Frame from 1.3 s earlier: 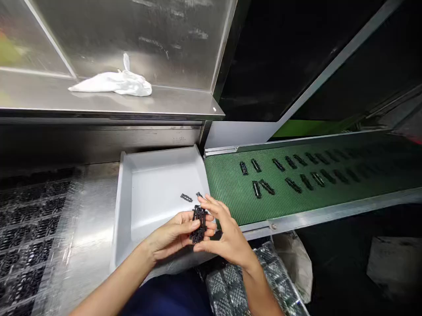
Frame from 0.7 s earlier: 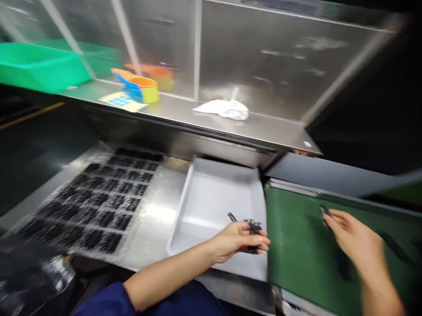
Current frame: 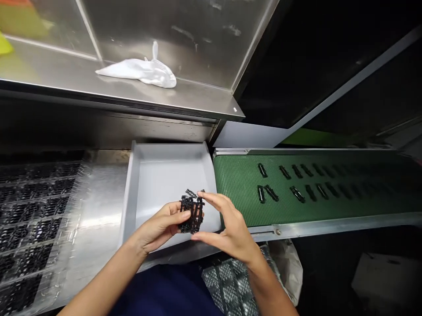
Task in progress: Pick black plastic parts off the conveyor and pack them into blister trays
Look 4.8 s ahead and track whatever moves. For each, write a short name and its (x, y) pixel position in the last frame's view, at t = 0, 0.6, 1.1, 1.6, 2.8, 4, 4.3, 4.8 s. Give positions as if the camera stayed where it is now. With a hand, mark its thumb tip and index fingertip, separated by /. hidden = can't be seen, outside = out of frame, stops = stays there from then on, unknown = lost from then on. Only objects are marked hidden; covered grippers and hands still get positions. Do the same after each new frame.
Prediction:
stack of black plastic parts: (189, 215) (202, 223) (205, 206) (208, 214) (214, 214) (212, 211) (192, 199) (121, 229)
black plastic part: (261, 194) (261, 194) (251, 193) (221, 211) hidden hidden hidden hidden
black plastic part: (272, 193) (272, 193) (272, 193) (272, 193) (230, 221) hidden hidden hidden
black plastic part: (262, 170) (262, 170) (262, 170) (262, 170) (262, 170) (255, 169) (239, 170) (139, 224)
left hand: (193, 214)/(199, 211) (211, 227)/(217, 224) (218, 207)/(218, 202) (219, 217)/(221, 216) (225, 222)/(227, 217) (224, 211)/(226, 207) (205, 197)/(206, 191) (132, 222)/(144, 210)
right hand: (191, 235)/(199, 194) (200, 252)/(205, 204) (257, 200)/(251, 197) (214, 220)/(217, 199) (233, 221)/(224, 218) (246, 170)/(246, 168) (243, 172)/(243, 165) (131, 258)/(137, 237)

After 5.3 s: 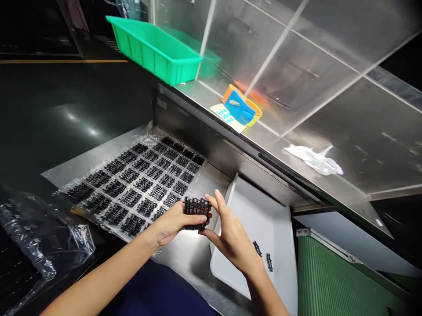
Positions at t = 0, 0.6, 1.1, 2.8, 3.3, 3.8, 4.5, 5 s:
stack of black plastic parts: (196, 213) (133, 166) (135, 141) hidden hidden hidden hidden hidden
stack of black plastic parts: hidden hidden hidden hidden outside (341, 271) (321, 289) (337, 301)
black plastic part: hidden hidden hidden (399, 310) (399, 310) (382, 288) (296, 277) hidden
left hand: (209, 218)/(209, 211) (140, 164)/(146, 156) (130, 138)/(130, 140) unknown
right hand: (204, 228)/(217, 191) (139, 164)/(143, 165) (141, 139)/(141, 144) (318, 275)/(330, 273) outside (410, 301)/(399, 290) (310, 310)/(342, 270) outside

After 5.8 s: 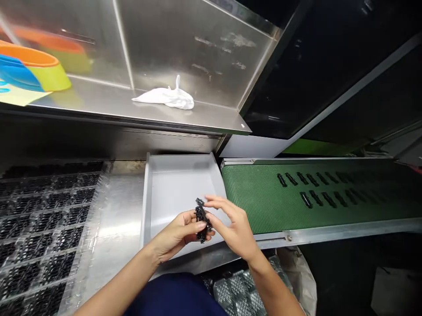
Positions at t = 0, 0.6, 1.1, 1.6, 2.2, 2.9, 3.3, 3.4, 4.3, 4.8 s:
stack of black plastic parts: (201, 224) (164, 230) (178, 228) (208, 221) (228, 211) (175, 208) (110, 235) (116, 236) (138, 259) (170, 247)
black plastic part: (208, 223) (188, 225) (193, 227) hidden hidden hidden hidden hidden hidden hidden
black plastic part: (282, 180) (282, 180) (282, 180) (282, 180) (282, 180) (246, 184) (248, 186) (247, 183) (158, 253) hidden
left hand: (206, 224)/(209, 220) (167, 225)/(177, 227) (178, 224)/(190, 224) (214, 217)/(221, 223) (235, 207)/(237, 210) (181, 205)/(185, 202) (116, 230)/(123, 223) (122, 231)/(128, 224) (145, 255)/(158, 242) (178, 249)/(187, 238)
right hand: (210, 214)/(204, 205) (167, 255)/(177, 239) (179, 257)/(188, 226) (208, 244)/(215, 217) (254, 186)/(254, 182) (245, 185)/(245, 183) (261, 178)/(264, 177) (250, 179)/(253, 180) (146, 285)/(149, 244) (175, 273)/(180, 226)

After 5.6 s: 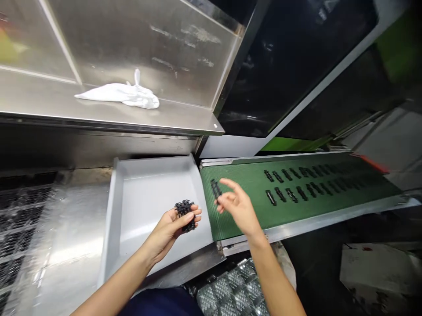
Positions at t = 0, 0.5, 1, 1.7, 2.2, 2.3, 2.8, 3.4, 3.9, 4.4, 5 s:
stack of black plastic parts: (185, 216) (169, 237) (184, 230) (178, 238) (180, 242) (183, 241) (187, 233) (182, 236) (155, 251) (108, 275) outside
black plastic part: (216, 190) (186, 229) hidden hidden hidden hidden hidden hidden hidden hidden hidden
black plastic part: (271, 197) (271, 197) (244, 209) (193, 230) hidden hidden hidden hidden hidden hidden hidden
black plastic part: (280, 194) (280, 194) (280, 194) (280, 194) (280, 194) (280, 194) (280, 194) (198, 239) (169, 246) hidden hidden
left hand: (194, 214)/(197, 210) (176, 234)/(183, 229) (193, 231)/(196, 224) (188, 236)/(190, 230) (189, 241)/(194, 231) (190, 238)/(196, 230) (199, 232)/(202, 226) (192, 235)/(196, 230) (165, 247)/(172, 238) (117, 270)/(132, 250) unknown
right hand: (220, 193)/(220, 181) (176, 258)/(177, 216) (244, 193)/(241, 188) (188, 245)/(186, 220) (191, 261)/(199, 210) (194, 260)/(205, 209) (234, 200)/(232, 187) (208, 235)/(192, 228) (168, 272)/(166, 227) (136, 283)/(106, 254) outside

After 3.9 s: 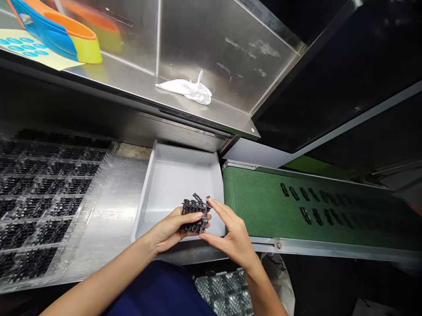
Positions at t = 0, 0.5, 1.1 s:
stack of black plastic parts: (194, 216) (162, 220) outside
left hand: (204, 214)/(206, 211) (171, 217)/(178, 209) outside
right hand: (201, 235)/(207, 199) (176, 234)/(169, 202) outside/(12, 201)

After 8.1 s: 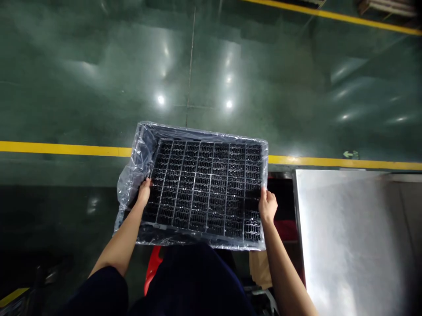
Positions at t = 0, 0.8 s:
right hand: (263, 187)/(259, 194) (249, 186)/(250, 188)

